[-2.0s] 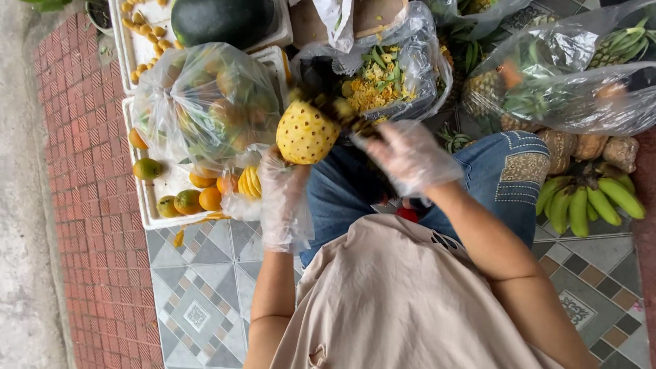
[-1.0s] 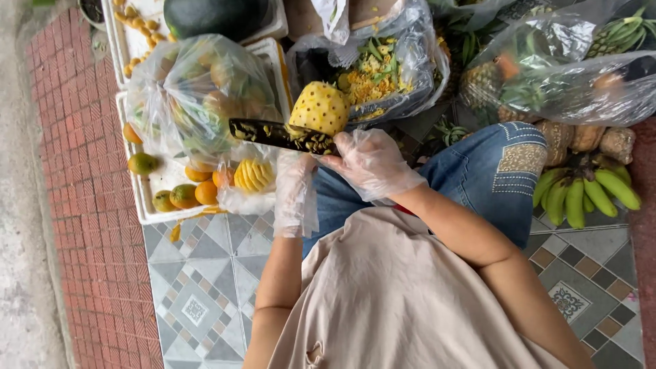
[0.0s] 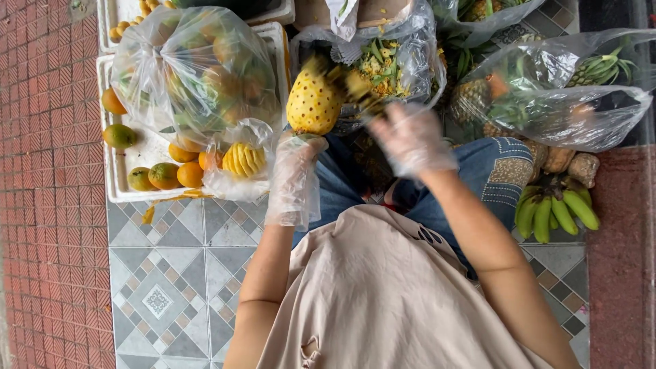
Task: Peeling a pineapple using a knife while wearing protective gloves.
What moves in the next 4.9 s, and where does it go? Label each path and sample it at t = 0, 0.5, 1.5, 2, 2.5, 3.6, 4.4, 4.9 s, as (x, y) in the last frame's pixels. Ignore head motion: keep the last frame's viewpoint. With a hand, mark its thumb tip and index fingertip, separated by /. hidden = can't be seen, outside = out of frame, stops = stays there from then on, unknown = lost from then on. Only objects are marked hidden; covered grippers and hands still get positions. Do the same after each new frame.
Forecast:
peeled yellow pineapple: (315, 100) (319, 103) (355, 121) (368, 138) (338, 106) (328, 105) stops
large dark-bladed knife: (354, 87) (306, 129) (391, 59) (394, 59) (321, 126) (347, 88) (319, 119) (327, 107)
left hand: (320, 144)/(317, 140) (319, 148)/(319, 139) (357, 155)/(333, 125) (377, 185)/(375, 167) (345, 139)/(340, 121) (337, 141)/(332, 121) (338, 143)/(334, 123) (329, 132)/(317, 117)
right hand: (370, 124)/(391, 128) (334, 150)/(357, 138) (392, 101)/(373, 91) (401, 107)/(386, 103) (346, 151)/(367, 142) (369, 123)/(390, 124) (346, 143)/(372, 136) (351, 136)/(378, 127)

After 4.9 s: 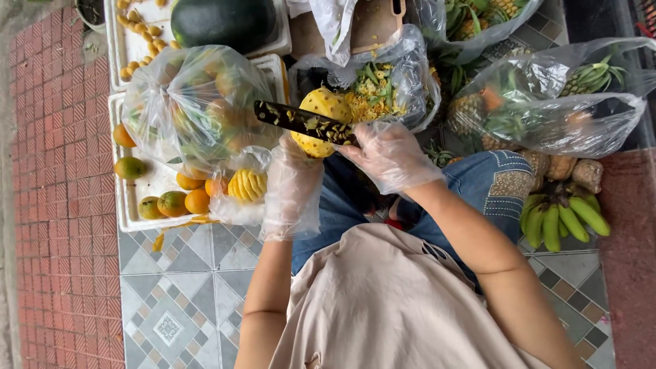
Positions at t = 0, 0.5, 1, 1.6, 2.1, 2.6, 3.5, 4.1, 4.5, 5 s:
peeled yellow pineapple: (321, 122) (322, 126) (323, 127) (319, 116) (326, 108) (345, 110) (351, 115) (346, 118) (350, 119) (361, 120)
large dark-bladed knife: (317, 125) (319, 125) (341, 106) (326, 115) (348, 109) (351, 100) (352, 119) (362, 109) (356, 112) (353, 117)
left hand: (319, 149)/(308, 134) (316, 145)/(311, 128) (308, 146)/(292, 121) (302, 131)/(293, 122) (311, 125)/(304, 126) (323, 125)/(318, 123) (326, 127)/(327, 131) (322, 128)/(321, 124) (326, 130)/(322, 120) (338, 136)/(332, 128)
right hand: (340, 151)/(366, 141) (344, 150)/(370, 142) (367, 136)/(388, 134) (353, 145)/(366, 149) (369, 140)/(353, 160) (369, 133)/(353, 154) (365, 151)/(352, 172) (377, 140)/(361, 160) (373, 146)/(356, 165) (369, 151)/(354, 173)

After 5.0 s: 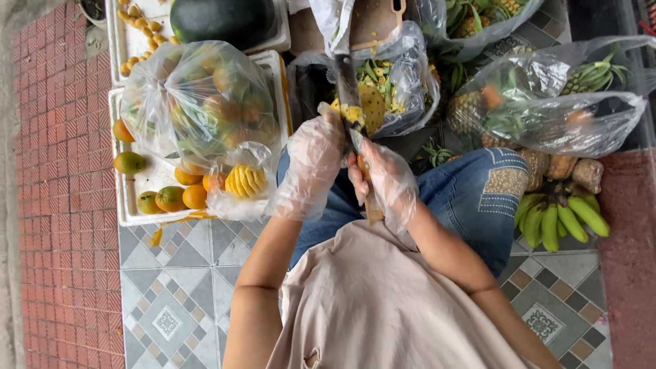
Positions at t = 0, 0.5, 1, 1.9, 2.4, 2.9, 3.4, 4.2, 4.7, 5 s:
peeled yellow pineapple: (359, 109) (339, 96) (346, 68) (341, 75) (345, 94) (344, 106) (336, 111) (348, 103) (356, 103) (344, 104)
large dark-bladed knife: (351, 106) (432, 46) (391, 44) (376, 69) (356, 88) (356, 91) (379, 79) (359, 98) (359, 102) (383, 84)
left hand: (336, 125)/(330, 117) (318, 115)/(315, 113) (347, 94)/(338, 76) (363, 107)/(361, 90) (365, 130)/(363, 124) (368, 142)/(365, 132) (356, 143)/(352, 121) (357, 133)/(357, 125) (364, 133)/(370, 122) (363, 132)/(366, 117)
right hand: (366, 140)/(352, 162) (410, 102)/(395, 111) (395, 89)/(381, 90) (389, 87)/(383, 90) (382, 110)/(387, 82) (382, 114)/(389, 86) (404, 99)/(401, 94) (382, 109)/(379, 98) (384, 116)/(394, 103) (399, 98)/(398, 96)

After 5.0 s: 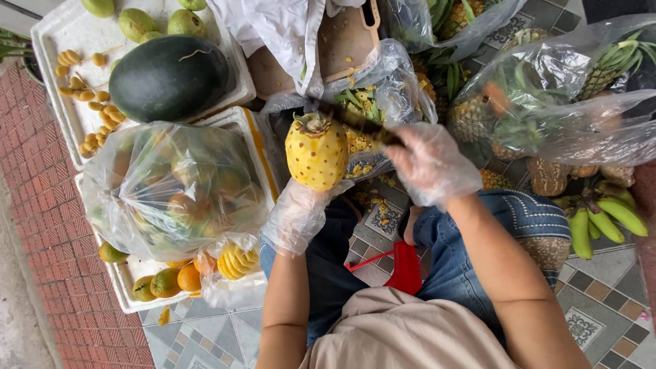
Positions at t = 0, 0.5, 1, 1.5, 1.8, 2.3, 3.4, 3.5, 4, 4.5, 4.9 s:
peeled yellow pineapple: (317, 152) (332, 151) (326, 164) (316, 160) (317, 156) (315, 142) (327, 144) (330, 143) (331, 143) (330, 145) (313, 153)
large dark-bladed knife: (359, 125) (333, 168) (332, 179) (324, 168) (321, 160) (323, 128) (324, 119) (328, 117) (328, 109) (334, 105) (334, 84)
left hand: (345, 183)/(347, 162) (334, 185)/(332, 174) (346, 181)/(334, 144) (324, 173)/(322, 155) (316, 167)/(316, 157) (309, 148)/(303, 152) (326, 164)/(325, 159) (327, 164)/(326, 157) (326, 165)/(322, 160) (322, 166)/(318, 164) (320, 175)/(304, 161)
right hand: (382, 145)/(382, 135) (374, 183)/(376, 154) (378, 191)/(364, 136) (364, 191)/(346, 143) (362, 186)/(350, 139) (354, 160)/(347, 112) (362, 153)/(354, 113) (365, 151)/(358, 116) (358, 141)/(350, 107) (359, 133)/(347, 105) (365, 122)/(356, 96)

